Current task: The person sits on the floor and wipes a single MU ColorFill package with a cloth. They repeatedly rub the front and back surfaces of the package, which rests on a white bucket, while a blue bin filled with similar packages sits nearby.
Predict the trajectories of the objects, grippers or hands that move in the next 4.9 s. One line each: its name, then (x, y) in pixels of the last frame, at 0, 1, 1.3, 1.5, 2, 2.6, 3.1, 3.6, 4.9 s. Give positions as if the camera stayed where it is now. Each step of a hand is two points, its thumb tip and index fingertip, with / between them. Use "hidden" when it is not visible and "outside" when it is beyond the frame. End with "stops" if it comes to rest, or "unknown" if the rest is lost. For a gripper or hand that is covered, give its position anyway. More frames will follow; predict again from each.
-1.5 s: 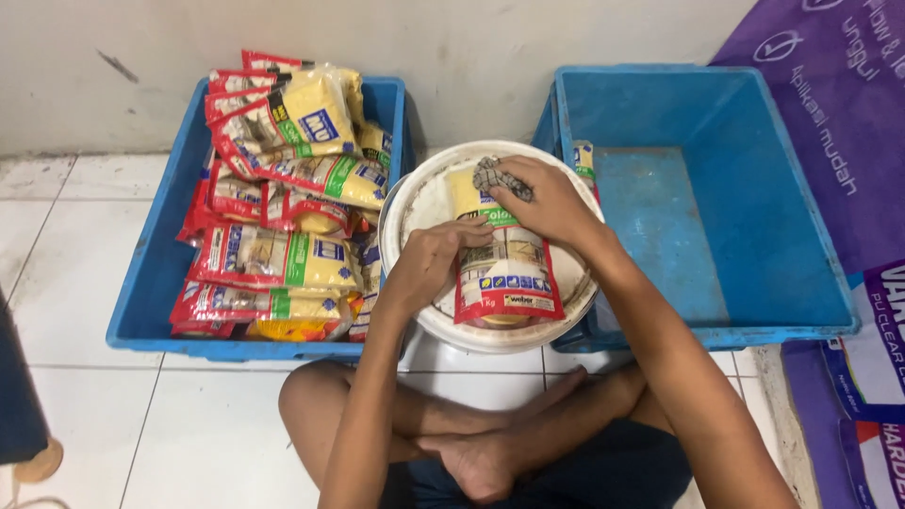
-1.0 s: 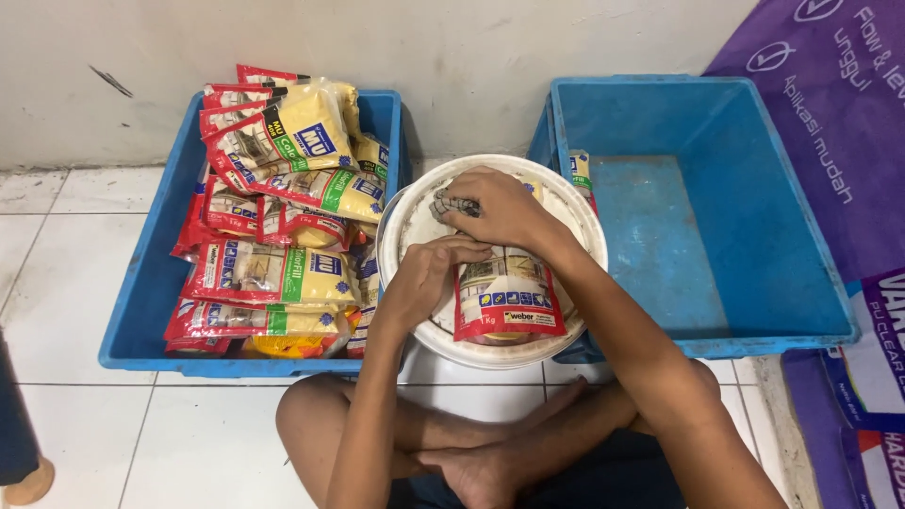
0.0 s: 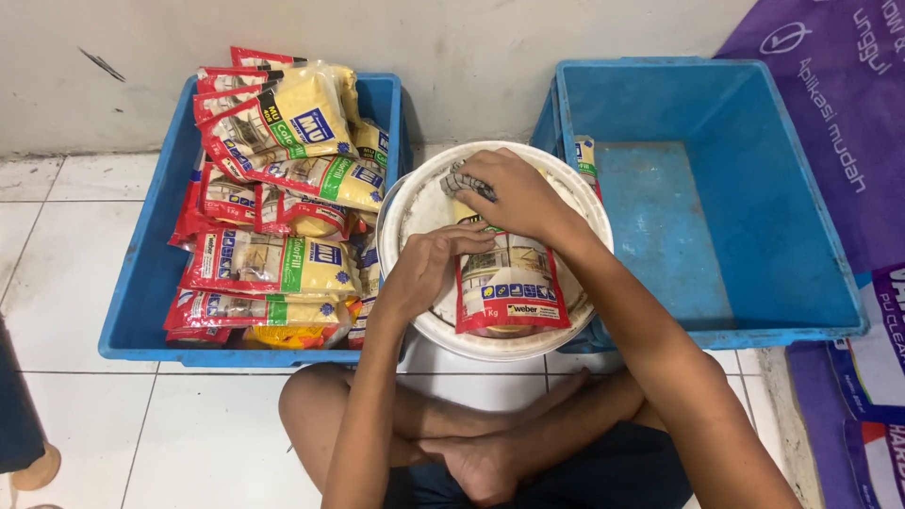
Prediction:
grey checked cloth: (464, 184) (463, 189) (458, 205) (464, 185) (501, 185) (513, 237) (519, 202) (519, 185) (512, 233)
left hand: (436, 229)/(490, 248) (444, 230)/(492, 249) (445, 232)/(492, 250) (457, 237)/(495, 248) (435, 216)/(481, 206) (498, 223)/(500, 190) (488, 221)/(498, 191) (489, 225)/(495, 193) (483, 220)/(498, 191)
right hand: (460, 194)/(455, 180) (457, 203)/(449, 191) (457, 215)/(452, 209) (461, 197)/(453, 191) (505, 196)/(491, 178) (526, 257)/(506, 231) (519, 225)/(508, 196) (516, 205)/(505, 177) (517, 252)/(494, 229)

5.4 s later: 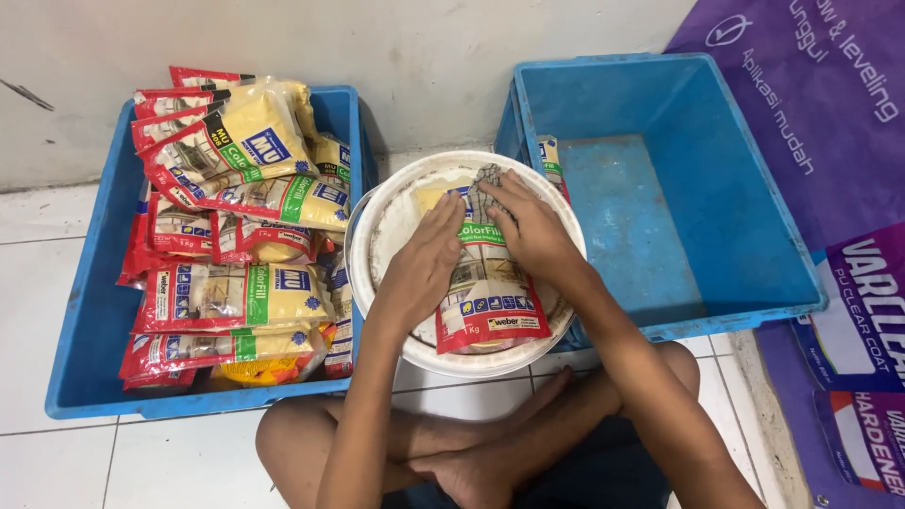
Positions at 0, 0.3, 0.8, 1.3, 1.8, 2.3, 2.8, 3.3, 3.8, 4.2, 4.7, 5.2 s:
grey checked cloth: (489, 194) (487, 213) (490, 219) (483, 220) (487, 211) (487, 290) (489, 256) (499, 272) (493, 289) (492, 251) (465, 283) (470, 265)
left hand: (456, 237)/(462, 200) (459, 238)/(459, 199) (457, 234)/(461, 201) (450, 227)/(461, 197) (447, 227)/(461, 199) (442, 228)/(462, 200) (444, 228)/(462, 199) (442, 227)/(462, 198) (452, 228)/(462, 197) (443, 228)/(463, 200) stops
right hand: (492, 212)/(477, 184) (491, 229)/(471, 202) (496, 238)/(476, 210) (492, 242)/(469, 213) (495, 236)/(475, 208) (496, 314)/(468, 289) (502, 276)/(484, 248) (514, 294)/(492, 263) (503, 313)/(485, 277) (499, 272)/(484, 245) (473, 309)/(459, 278) (460, 285)/(444, 266)

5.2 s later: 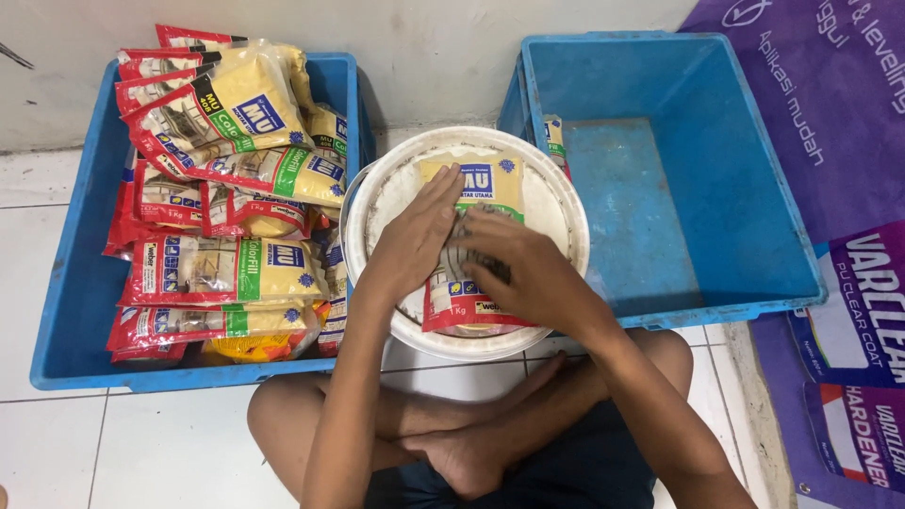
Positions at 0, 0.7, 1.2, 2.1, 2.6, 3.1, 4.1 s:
grey checked cloth: (471, 247) (450, 299) (438, 305) (432, 289) (437, 270) (488, 228) (479, 236)
left hand: (445, 205)/(463, 177) (431, 197)/(466, 177) (431, 190)/(469, 179) (432, 175)/(472, 185) (415, 176)/(467, 182) (414, 180)/(467, 181) (417, 186)/(465, 181)
right hand: (459, 268)/(443, 247) (449, 319)/(425, 297) (441, 323)/(412, 302) (430, 294)/(424, 277) (435, 281)/(425, 260) (499, 236)/(471, 221) (489, 248)/(458, 231)

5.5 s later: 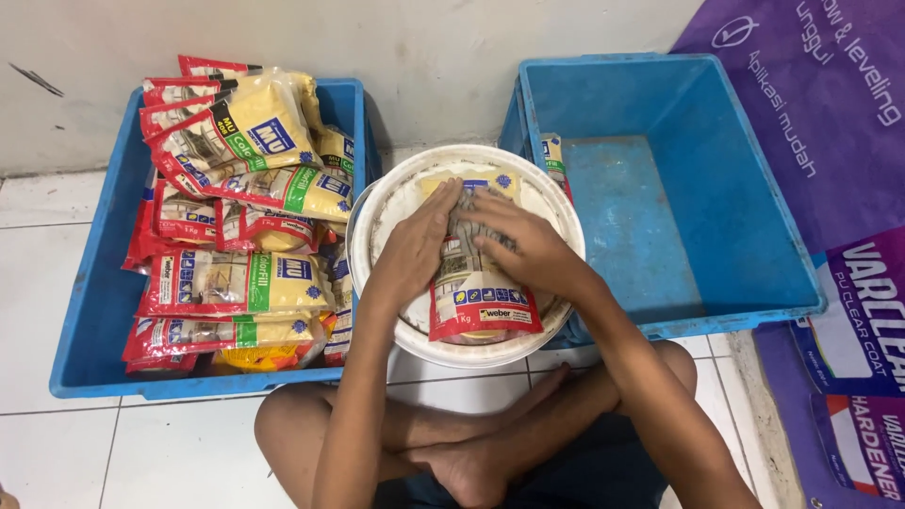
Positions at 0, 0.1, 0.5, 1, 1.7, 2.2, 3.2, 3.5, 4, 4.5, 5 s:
grey checked cloth: (478, 226) (472, 248) (480, 217) (477, 217) (481, 200) (488, 196) (459, 187) (434, 193) (425, 197) (448, 189) (426, 183)
left hand: (436, 209)/(463, 184) (436, 207)/(464, 185) (440, 209)/(465, 184) (439, 212)/(459, 179) (443, 215)/(462, 188) (441, 218)/(460, 189) (443, 227)/(473, 233) (461, 237)/(489, 223) (457, 234)/(490, 228) stops
right hand: (478, 238)/(457, 217) (469, 260)/(446, 243) (471, 221)/(458, 198) (474, 225)/(456, 200) (477, 213)/(463, 188) (489, 211)/(473, 185) (461, 194)/(443, 188) (432, 199)/(418, 197) (425, 205)/(411, 203) (459, 192)/(442, 191) (427, 187)/(451, 189)

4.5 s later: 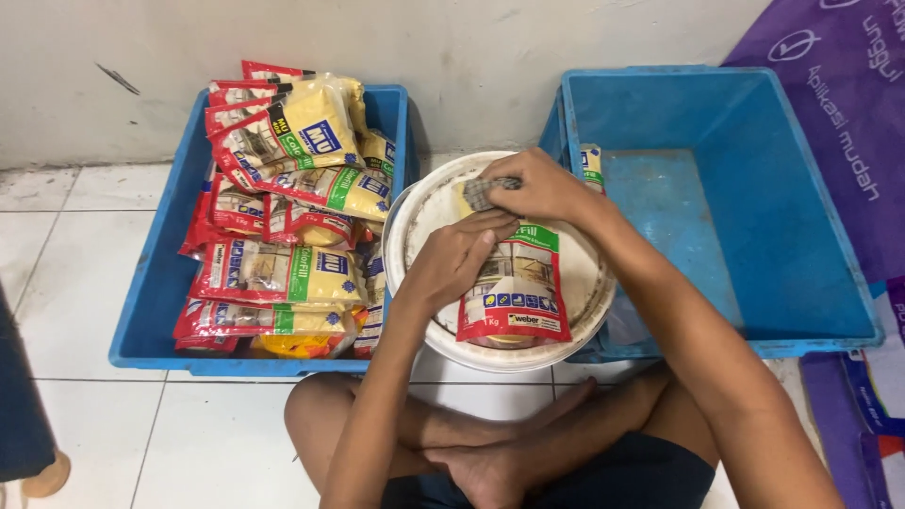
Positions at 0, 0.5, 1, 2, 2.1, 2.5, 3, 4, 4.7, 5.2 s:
grey checked cloth: (485, 192) (464, 185) (480, 182) (485, 190) (486, 191) (480, 194) (524, 206) (525, 197) (519, 203) (511, 277)
left hand: (485, 228)/(520, 227) (487, 231)/(520, 228) (489, 233)/(521, 226) (479, 230)/(517, 230) (458, 228)/(511, 225) (469, 201)/(461, 172) (487, 224)/(499, 183) (476, 214)/(500, 186) (470, 209)/(499, 185) (468, 210)/(498, 187)
right hand: (496, 195)/(479, 194) (465, 190)/(488, 192) (479, 185)/(491, 191) (487, 195)/(476, 186) (489, 196)/(478, 185) (473, 204)/(461, 188) (529, 221)/(509, 198) (525, 218)/(510, 185) (521, 227)/(505, 194) (492, 346)/(495, 275)

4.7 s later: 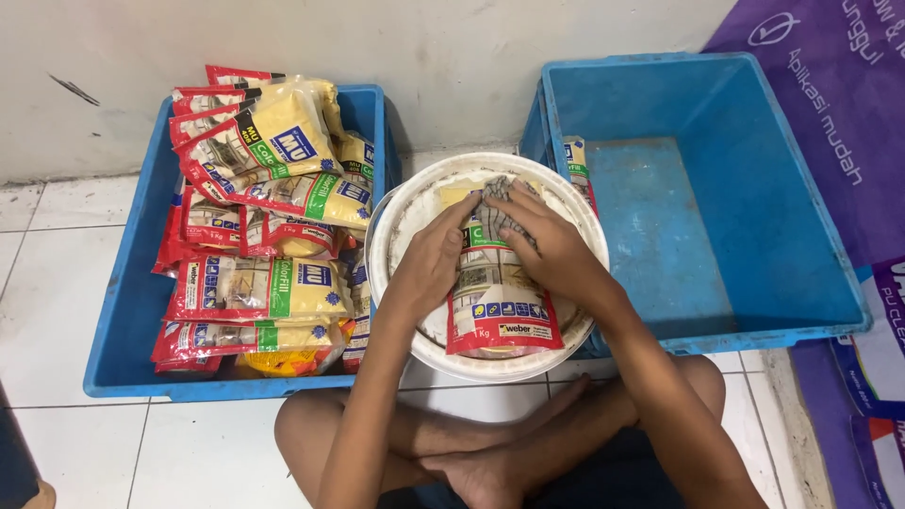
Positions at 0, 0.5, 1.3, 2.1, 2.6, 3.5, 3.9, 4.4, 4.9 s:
MU ColorFill package: (498, 266) (497, 269) (497, 273) (501, 266) (510, 264) (477, 241) (508, 269) (489, 268) (489, 263)
grey checked cloth: (502, 209) (497, 290) (501, 305) (517, 267) (537, 266) (527, 227) (582, 246) (514, 247) (526, 285)
left hand: (450, 224)/(480, 192) (448, 224)/(480, 195) (439, 243)/(447, 211) (420, 251)/(442, 220) (452, 270)/(472, 239) (554, 258)/(504, 213) (559, 265)/(556, 219) (459, 284)/(479, 252) (511, 316)/(483, 264)
right hand: (506, 234)/(488, 200) (480, 364)/(481, 288) (491, 361)/(484, 293) (514, 287)/(501, 246) (537, 281)/(524, 236) (536, 267)/(544, 233) (566, 262)/(579, 222) (512, 265)/(500, 231) (540, 314)/(519, 282)

